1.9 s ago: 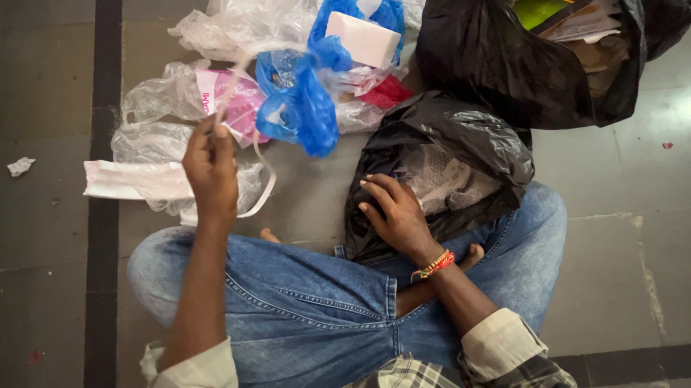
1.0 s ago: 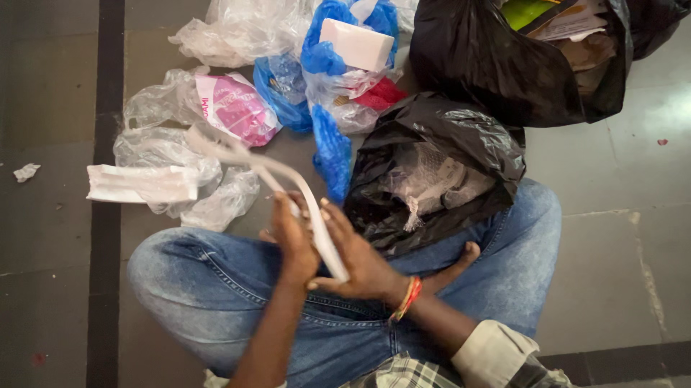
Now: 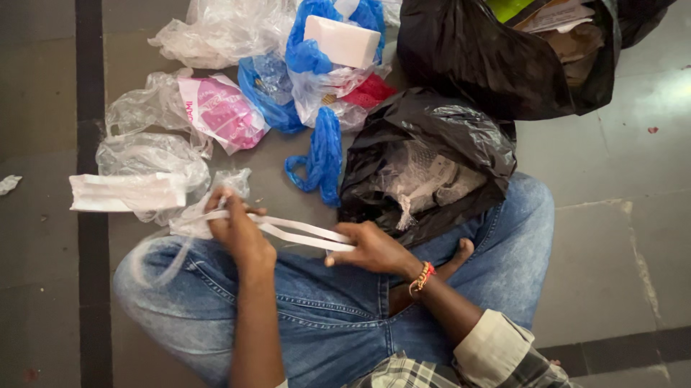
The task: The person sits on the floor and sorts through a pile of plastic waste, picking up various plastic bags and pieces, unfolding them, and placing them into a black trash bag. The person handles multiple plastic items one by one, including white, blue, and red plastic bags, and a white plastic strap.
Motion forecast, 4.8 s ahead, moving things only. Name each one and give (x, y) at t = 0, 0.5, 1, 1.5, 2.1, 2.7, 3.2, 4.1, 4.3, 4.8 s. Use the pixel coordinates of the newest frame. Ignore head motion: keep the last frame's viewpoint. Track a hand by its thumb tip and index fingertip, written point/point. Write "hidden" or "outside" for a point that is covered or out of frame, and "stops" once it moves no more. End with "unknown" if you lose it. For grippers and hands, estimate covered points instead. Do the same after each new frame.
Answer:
white plastic strap: (283, 230) (354, 231) (413, 166) (428, 153) (402, 171) (394, 159) (410, 155) (421, 183) stops
small blue plastic bag: (322, 157) (322, 157) (322, 157) (322, 157) (322, 157) (322, 157) (322, 157) (326, 151) (318, 149) (331, 182)
black trash bag: (429, 167) (429, 167) (425, 170) (436, 166) (424, 160) (426, 163) (424, 159) (423, 153) (432, 151) (431, 151)
left hand: (233, 191)/(228, 184) (341, 218)/(357, 202) (338, 198)/(325, 189) (358, 199)/(364, 193) (361, 203)/(368, 198) (363, 206)/(364, 201) (376, 206)/(376, 196) (324, 180)/(315, 164) (320, 172)/(306, 171) (332, 204)/(326, 198)
right hand: (329, 263)/(329, 243) (363, 233)/(359, 195) (439, 177)/(446, 172) (443, 167)/(461, 167) (382, 210)/(394, 165) (408, 173)/(417, 151) (390, 204)/(390, 174) (323, 234)/(322, 205) (373, 194)/(385, 173) (355, 218)/(351, 202)

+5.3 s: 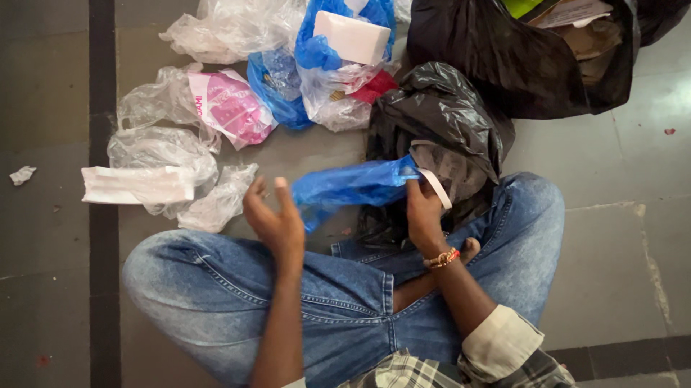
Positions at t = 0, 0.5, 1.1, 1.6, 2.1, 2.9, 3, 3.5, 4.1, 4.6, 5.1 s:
white plastic strap: (434, 185) (434, 185) (434, 185) (434, 185) (434, 185) (404, 212) (394, 204) (445, 145) (434, 172) stops
small blue plastic bag: (351, 185) (333, 194) (367, 208) (363, 207) (361, 219) (332, 206) (333, 205) (342, 199) (336, 211) (361, 195) (375, 181)
left hand: (284, 180)/(266, 176) (321, 190)/(321, 186) (302, 188)/(294, 181) (355, 208)/(345, 191) (313, 199)/(323, 200) (280, 188)/(292, 189) (280, 188)/(293, 187) (279, 188)/(294, 185) (296, 183)/(313, 183) (266, 185)/(263, 186) (346, 205)/(349, 182)
right hand: (410, 176)/(405, 172) (362, 214)/(376, 175) (414, 174)/(398, 173) (363, 203)/(384, 167) (405, 178)/(397, 168) (377, 213)/(382, 202) (386, 200)/(378, 188) (453, 154)/(439, 152) (361, 213)/(365, 199) (419, 172)/(406, 174) (408, 184)/(392, 180)

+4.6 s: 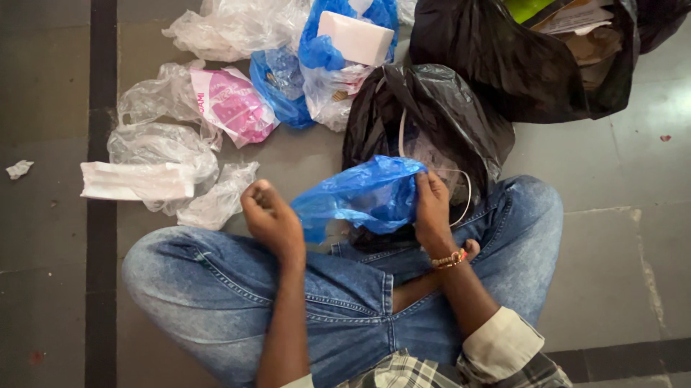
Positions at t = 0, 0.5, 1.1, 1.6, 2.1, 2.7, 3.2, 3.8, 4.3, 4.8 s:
white plastic strap: (443, 170) (443, 170) (443, 170) (443, 170) (443, 170) (443, 170) (443, 170) (443, 170) (403, 178) (430, 146)
small blue plastic bag: (362, 194) (377, 180) (337, 207) (351, 199) (382, 191) (377, 184) (398, 139) (404, 135) (422, 135) (422, 135)
black trash bag: (428, 149) (428, 149) (428, 149) (428, 149) (428, 149) (428, 149) (415, 155) (420, 156) (428, 150) (440, 160)
left hand: (267, 182)/(264, 183) (347, 204)/(350, 180) (326, 197)/(328, 184) (345, 206)/(342, 189) (372, 207)/(370, 181) (374, 206)/(361, 181) (346, 177)/(348, 178) (362, 197)/(365, 194) (361, 196)/(363, 197) (381, 206)/(384, 205)
right hand: (420, 172)/(407, 173) (409, 183)/(393, 179) (350, 230)/(350, 204) (371, 210)/(363, 197) (390, 192)/(391, 177) (385, 198)/(386, 179) (394, 160)/(402, 144) (420, 160)/(423, 145) (424, 204)/(426, 191) (469, 151)/(470, 142)

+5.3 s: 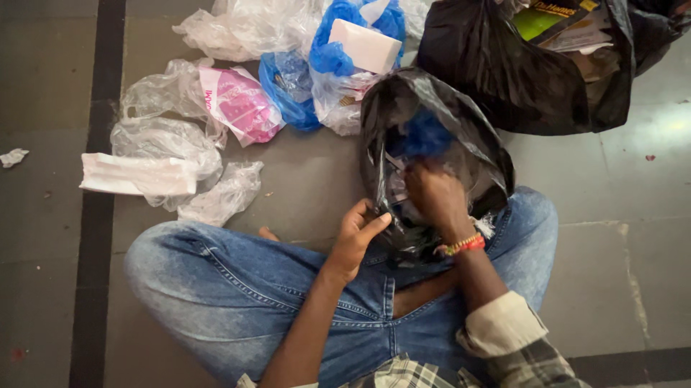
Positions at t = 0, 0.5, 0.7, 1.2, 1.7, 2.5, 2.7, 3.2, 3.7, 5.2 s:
white plastic strap: (397, 164) (467, 188) stops
black trash bag: (435, 162) (435, 163) (440, 160) (476, 152) stops
small clear plastic bag: (223, 194) (223, 194) (223, 194) (247, 194) (321, 185) (378, 174) (356, 170) (355, 213) (347, 211) (345, 186)
left hand: (387, 216)/(387, 213) (370, 209)/(364, 204) (337, 195)/(318, 170) (245, 192)/(243, 182) (311, 159)/(304, 162) (326, 163)/(326, 170) (364, 191)/(356, 177) (345, 180)/(362, 185) (301, 165)/(312, 175) (307, 171)/(306, 171)
right hand: (409, 181)/(415, 177) (397, 170)/(406, 162) (410, 166)/(413, 162) (336, 231)/(337, 201) (362, 199)/(359, 184) (401, 171)/(406, 167) (355, 213)/(355, 190) (362, 202)/(366, 172) (375, 191)/(359, 194) (368, 189)/(376, 193)

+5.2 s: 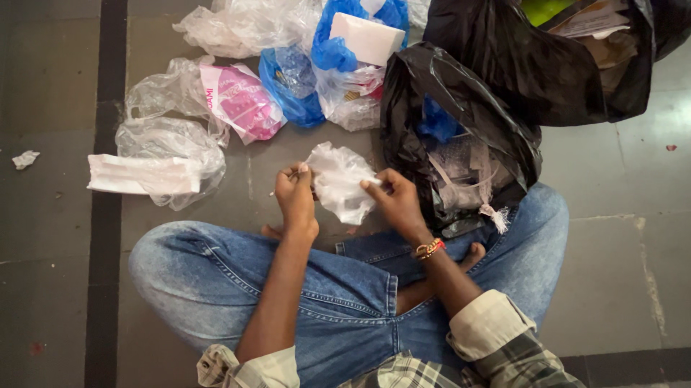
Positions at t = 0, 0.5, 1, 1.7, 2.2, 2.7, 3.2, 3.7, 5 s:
small clear plastic bag: (342, 182) (359, 183) (386, 174) (377, 188) (366, 190) (461, 130) (442, 143) (454, 158) (454, 158)
larger clear plastic bag: (171, 149) (171, 149) (171, 149) (171, 149) (171, 149) (171, 149) (171, 149) (171, 149) (235, 143)
left hand: (305, 168)/(304, 168) (345, 174)/(343, 169) (363, 192)/(370, 185) (362, 191)/(367, 173) (361, 185)/(360, 173) (357, 172)/(356, 168) (353, 171)/(354, 167) (348, 170)/(349, 164) (182, 122)/(180, 121)
right hand: (365, 184)/(374, 188) (355, 214)/(357, 182) (403, 173)/(390, 161) (383, 181)/(369, 178) (379, 197)/(367, 166) (457, 161)/(466, 129) (446, 144)/(458, 132) (451, 148)/(486, 125) (367, 188)/(370, 168)

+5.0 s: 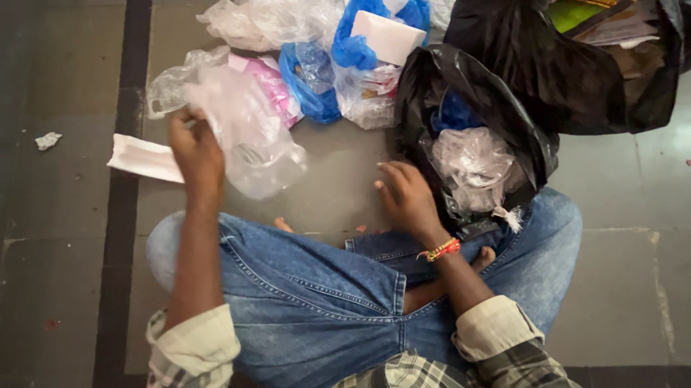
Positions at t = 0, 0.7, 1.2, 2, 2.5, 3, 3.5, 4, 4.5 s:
larger clear plastic bag: (250, 135) (381, 192) (375, 199) (371, 167) (399, 167) (383, 181) (352, 172) (325, 157) (352, 183)
left hand: (201, 111)/(198, 110) (334, 152)/(335, 151) (349, 172)/(351, 168) (373, 182)/(357, 151) (362, 191)/(354, 161) (370, 190)/(363, 178) (329, 157)/(320, 160) (261, 148)/(275, 149) (347, 164)/(359, 172)
right hand: (379, 185)/(382, 165) (407, 176)/(416, 164) (402, 173)/(397, 170) (392, 177)/(383, 159) (456, 150)/(443, 141) (395, 175)/(390, 166) (388, 177)/(413, 144) (402, 186)/(400, 175) (361, 213)/(361, 176)

